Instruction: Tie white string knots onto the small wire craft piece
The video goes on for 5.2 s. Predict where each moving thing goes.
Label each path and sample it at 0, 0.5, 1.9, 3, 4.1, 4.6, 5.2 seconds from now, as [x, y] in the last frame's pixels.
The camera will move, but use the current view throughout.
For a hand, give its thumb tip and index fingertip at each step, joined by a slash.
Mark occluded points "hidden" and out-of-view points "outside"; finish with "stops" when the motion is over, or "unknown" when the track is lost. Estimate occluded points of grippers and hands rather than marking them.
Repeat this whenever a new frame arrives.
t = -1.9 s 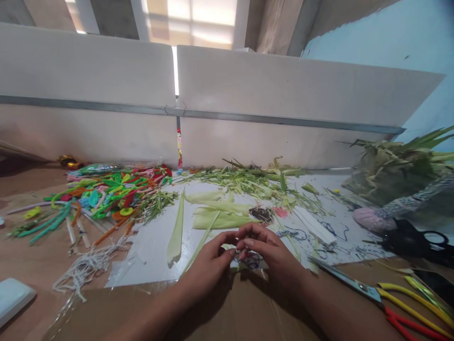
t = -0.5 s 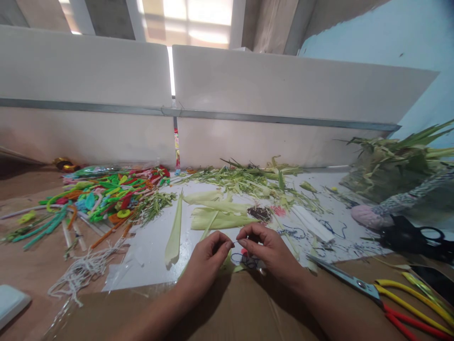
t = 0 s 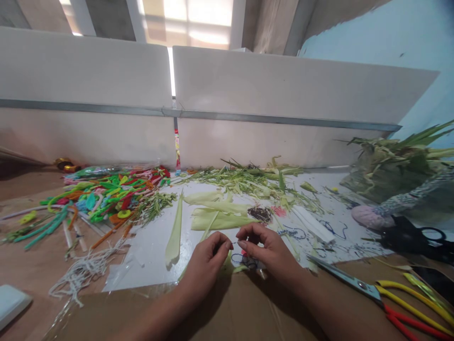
small thin wire piece: [236, 242] [236, 247] stops
right hand: [239, 242]/[238, 241] [237, 245]/[240, 249] [237, 248]/[239, 252] [244, 251]/[243, 259] [241, 250]/[240, 256] stops

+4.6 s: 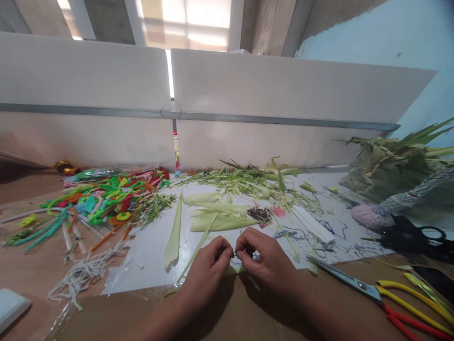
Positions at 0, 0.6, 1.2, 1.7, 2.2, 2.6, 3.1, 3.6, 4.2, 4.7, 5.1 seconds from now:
small thin wire piece: [235, 253] [235, 252] [233, 248] [235, 243] [236, 245] [237, 244] [237, 245] stops
right hand: [242, 252]/[241, 257] [240, 252]/[240, 257] [238, 250]/[239, 255] [242, 242]/[240, 246] [241, 245]/[240, 251] [241, 244]/[241, 251] [242, 245]/[242, 251] [238, 247]/[237, 249] [239, 249]/[238, 255] stops

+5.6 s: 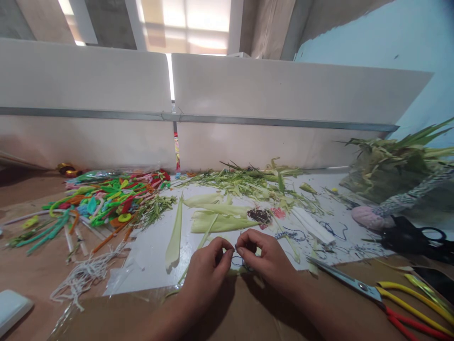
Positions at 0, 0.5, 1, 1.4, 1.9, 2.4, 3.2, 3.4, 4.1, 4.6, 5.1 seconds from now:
short blue and white string: [236, 259] [237, 258] [236, 258] [237, 258] [236, 258] [236, 258] [235, 255] [235, 255] [235, 254] [233, 253] [231, 250]
left hand: [229, 250]/[233, 256] [230, 251]/[234, 257] [230, 251]/[232, 258] [231, 250]/[234, 256] [231, 250]/[234, 257] [231, 249]/[233, 255] [231, 248]/[233, 255] [231, 248]/[233, 255] [232, 248]/[233, 254] [226, 243]/[228, 250] [224, 240]/[224, 247]

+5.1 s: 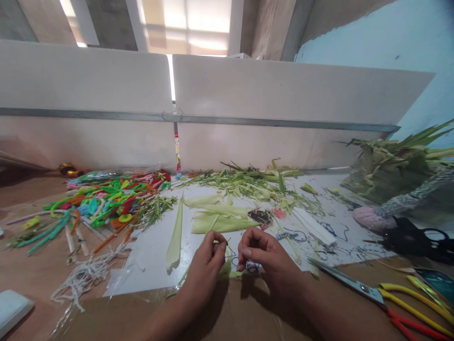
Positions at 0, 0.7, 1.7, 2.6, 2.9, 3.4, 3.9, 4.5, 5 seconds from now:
small thin wire piece: [236, 247] [235, 246] [234, 249] [238, 240] [247, 228] [255, 220] [258, 221] [253, 219] [237, 246]
short blue and white string: [231, 251] [235, 251] [234, 254] [209, 228] [200, 224] [217, 236] [239, 254] [239, 262] [239, 262]
left hand: [225, 240]/[225, 248] [232, 247]/[232, 252] [234, 249]/[233, 256] [213, 229]/[209, 237] [206, 224]/[203, 232] [217, 238]/[214, 247] [227, 263]/[229, 270] [231, 263]/[235, 260] [231, 254]/[233, 262]
right hand: [241, 250]/[245, 252] [236, 247]/[238, 251] [234, 251]/[237, 251] [243, 242]/[244, 248] [250, 228]/[253, 233] [264, 214]/[265, 218] [267, 213]/[268, 216] [257, 220]/[258, 224] [240, 248]/[241, 254]

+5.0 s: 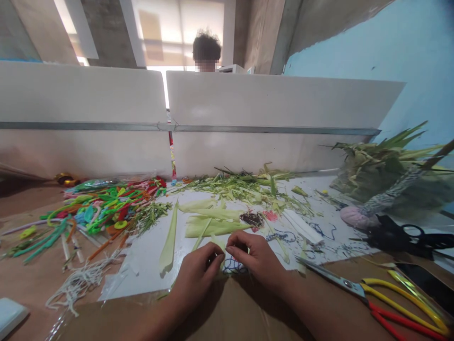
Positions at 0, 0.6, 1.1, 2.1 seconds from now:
left hand: [222, 256]/[224, 263] [221, 253]/[220, 262] [208, 251]/[204, 268] [73, 277]/[83, 266]

